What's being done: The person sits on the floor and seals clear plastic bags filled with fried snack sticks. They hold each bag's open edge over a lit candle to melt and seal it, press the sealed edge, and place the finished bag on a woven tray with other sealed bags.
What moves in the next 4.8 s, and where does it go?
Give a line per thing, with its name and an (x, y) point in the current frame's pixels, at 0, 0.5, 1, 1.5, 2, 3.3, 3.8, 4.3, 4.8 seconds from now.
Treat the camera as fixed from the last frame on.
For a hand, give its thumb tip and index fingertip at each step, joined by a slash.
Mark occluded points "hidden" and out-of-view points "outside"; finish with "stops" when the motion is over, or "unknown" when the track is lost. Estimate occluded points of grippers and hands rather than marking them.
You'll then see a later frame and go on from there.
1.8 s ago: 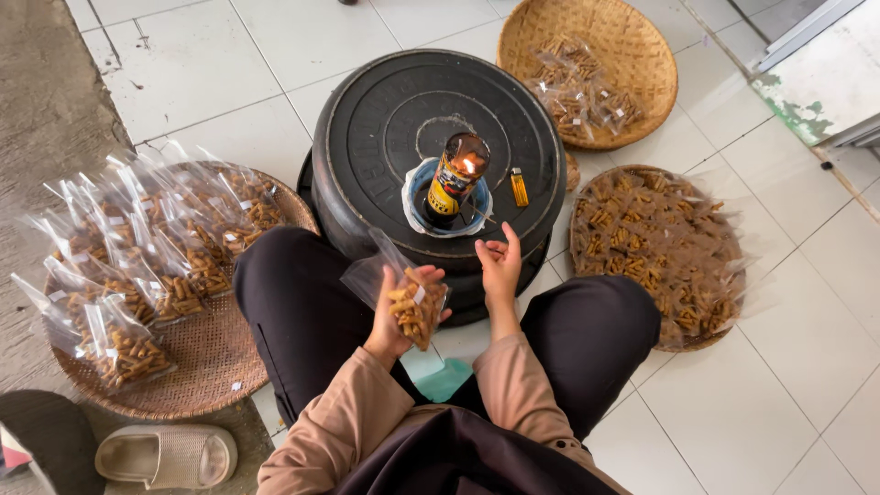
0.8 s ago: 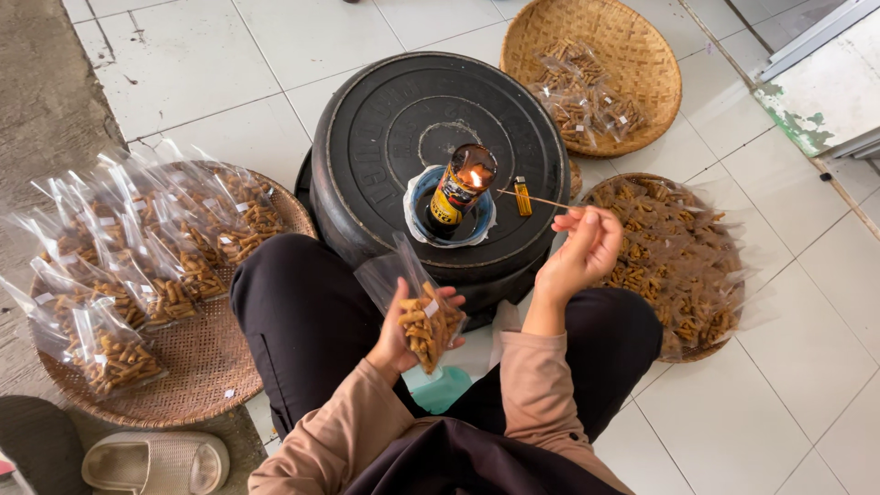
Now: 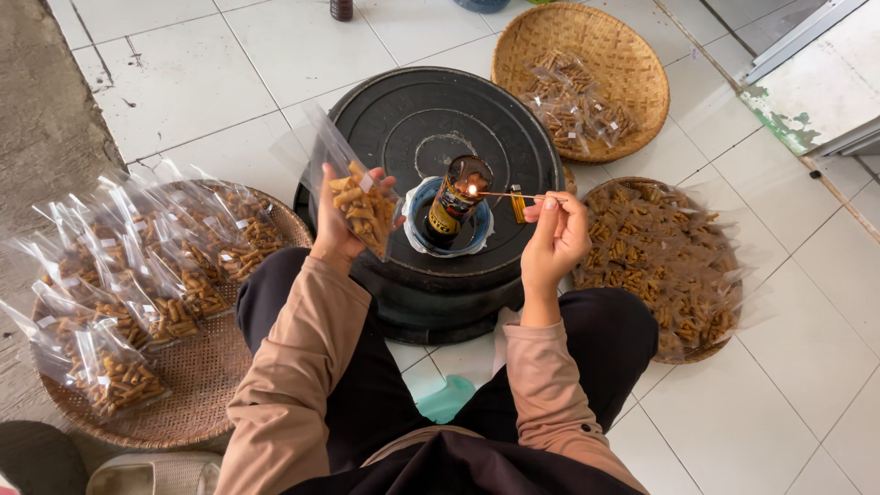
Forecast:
clear plastic bag of fried snack sticks: (352, 193) (353, 193) (356, 194) (354, 194) (375, 240) (397, 290) (410, 297) (453, 305) (484, 296)
thin wooden stick: (512, 195) (515, 192) (514, 194) (538, 202) (502, 234) (511, 259) hidden hidden hidden
left hand: (319, 151)/(387, 159) (324, 155)/(390, 162) (325, 154)/(389, 161) (319, 156)/(386, 160) (345, 196)/(414, 202) (375, 261)/(428, 264) (395, 260)/(447, 268) (408, 271)/(472, 287) (466, 342)/(463, 306)
right hand: (550, 201)/(548, 194) (561, 201)/(560, 196) (561, 198)/(557, 196) (594, 212)/(592, 212) (503, 218)/(510, 210) (511, 253)/(515, 258) (509, 209)/(510, 205) (485, 278)/(478, 280) (461, 348)/(469, 316)

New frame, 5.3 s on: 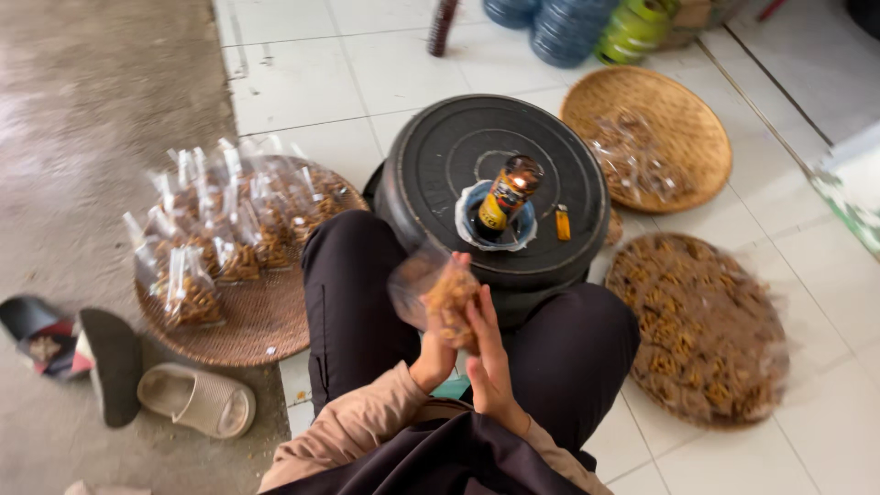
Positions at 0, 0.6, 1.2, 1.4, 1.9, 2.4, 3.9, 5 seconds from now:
clear plastic bag of fried snack sticks: (440, 293) (481, 308) (484, 329) (489, 335) (468, 342) (472, 346) (457, 342) (447, 360)
left hand: (440, 295)/(460, 264) (457, 286)/(496, 261) (494, 305)/(521, 288) (490, 303)/(516, 303) (460, 322)/(469, 320) (453, 312)/(463, 308) (446, 294)/(446, 289) (456, 311)/(451, 310)
right hand: (476, 348)/(477, 295) (531, 338)/(513, 281) (505, 368)/(525, 314) (492, 351)/(518, 316) (500, 335)/(503, 318) (513, 311)/(508, 311) (491, 299)/(492, 301) (464, 314)/(463, 309)

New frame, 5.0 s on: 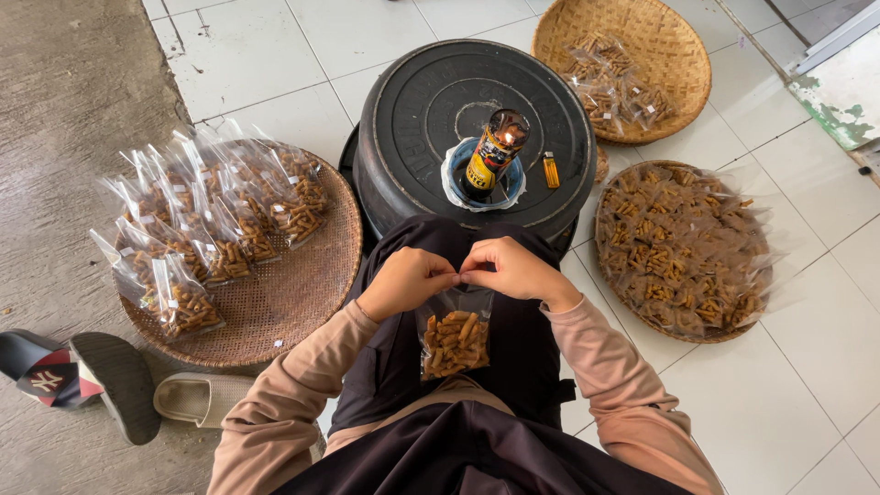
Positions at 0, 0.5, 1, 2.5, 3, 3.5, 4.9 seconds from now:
clear plastic bag of fried snack sticks: (455, 330) (454, 332) (434, 357) (522, 279) (522, 265) (505, 248) (496, 233)
left hand: (457, 281)/(451, 280) (420, 289)/(417, 289) (437, 333)/(430, 322) (526, 233)/(525, 230) (524, 206)/(527, 210) (494, 192)/(499, 199) (480, 175)/(484, 187)
right hand: (465, 282)/(464, 277) (462, 283)/(464, 282) (442, 322)/(443, 317) (562, 219)/(557, 225) (536, 210)/(536, 206) (527, 185)/(514, 190) (512, 170)/(511, 175)

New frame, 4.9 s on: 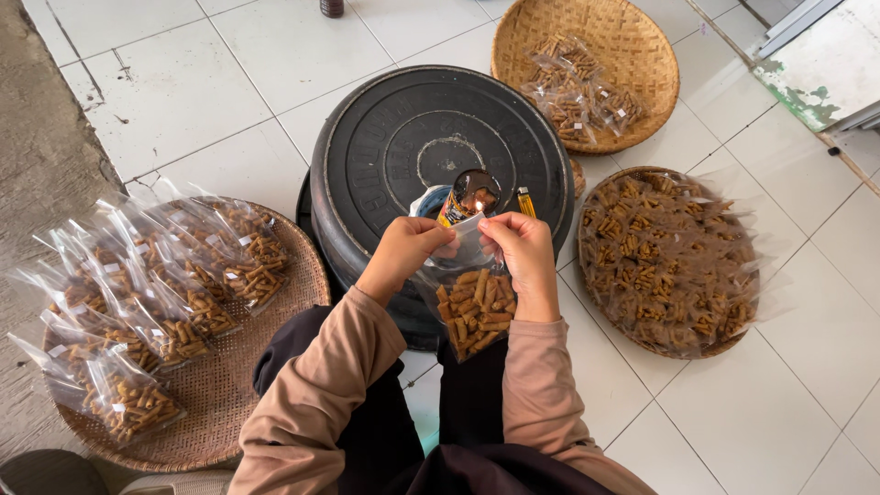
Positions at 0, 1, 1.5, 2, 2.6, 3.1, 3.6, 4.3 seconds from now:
clear plastic bag of fried snack sticks: (474, 293) (475, 288) (477, 284) (482, 281) (485, 277) (489, 275) (493, 273) (499, 270)
right hand: (484, 221)/(484, 227) (490, 217)/(487, 221) (494, 215)/(491, 220) (499, 212)/(497, 216) (505, 210)/(503, 214) (515, 208)/(511, 211) (522, 207)/(519, 211) (532, 206)/(529, 211)

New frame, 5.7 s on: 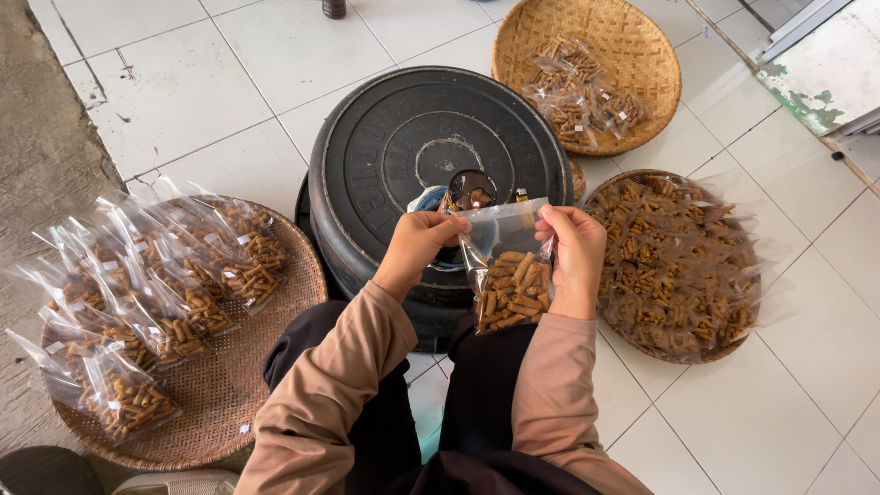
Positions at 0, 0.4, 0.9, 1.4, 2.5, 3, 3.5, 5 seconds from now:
clear plastic bag of fried snack sticks: (509, 269) (513, 269) (517, 269) (521, 270) (527, 271) stops
left hand: (462, 222)/(467, 224) (464, 222)/(469, 224) (469, 221)/(471, 224) (471, 223)/(474, 224) (477, 221)/(481, 225) (483, 224)/(490, 228) stops
right hand: (549, 208)/(545, 213) (552, 208)/(549, 211) (558, 210)/(555, 211) (563, 211)/(560, 213) (574, 214)/(572, 216) (580, 206)/(579, 207) (580, 206)/(579, 207) (580, 214)/(579, 217)

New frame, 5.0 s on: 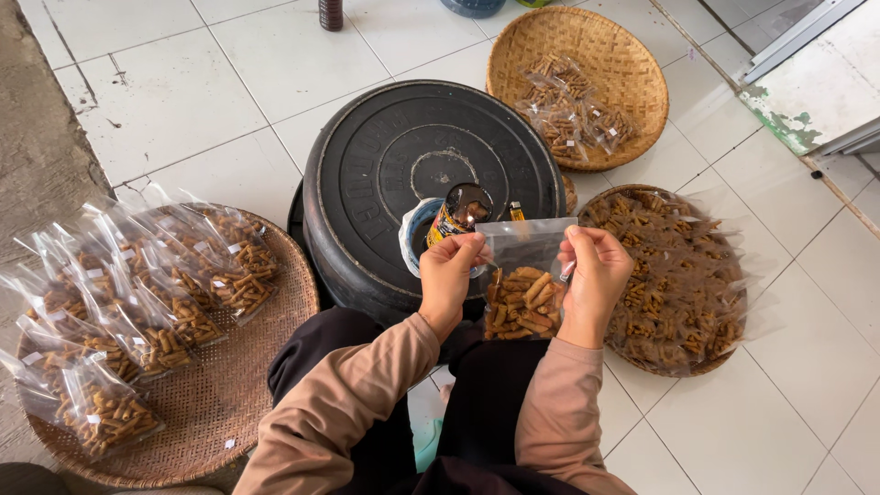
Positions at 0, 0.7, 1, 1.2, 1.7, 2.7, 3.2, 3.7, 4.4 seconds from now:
clear plastic bag of fried snack sticks: (524, 281) (521, 278) (521, 278) (521, 277) (518, 276) (510, 273) (506, 272) stops
left hand: (477, 236)/(484, 241) (471, 233)/(480, 239) (471, 232)/(479, 238) (471, 233)/(479, 239) (468, 233)/(477, 238) (457, 233)/(465, 239) (451, 237)/(459, 240) (447, 228)/(458, 235) (461, 232)/(461, 241)
right hand: (574, 228)/(573, 231) (571, 226)/(570, 229) (570, 226)/(569, 229) (570, 225)/(569, 228) (566, 223)/(565, 225) (552, 215)/(551, 220) (546, 213)/(545, 218) (539, 215)/(539, 221) (537, 214)/(536, 220)

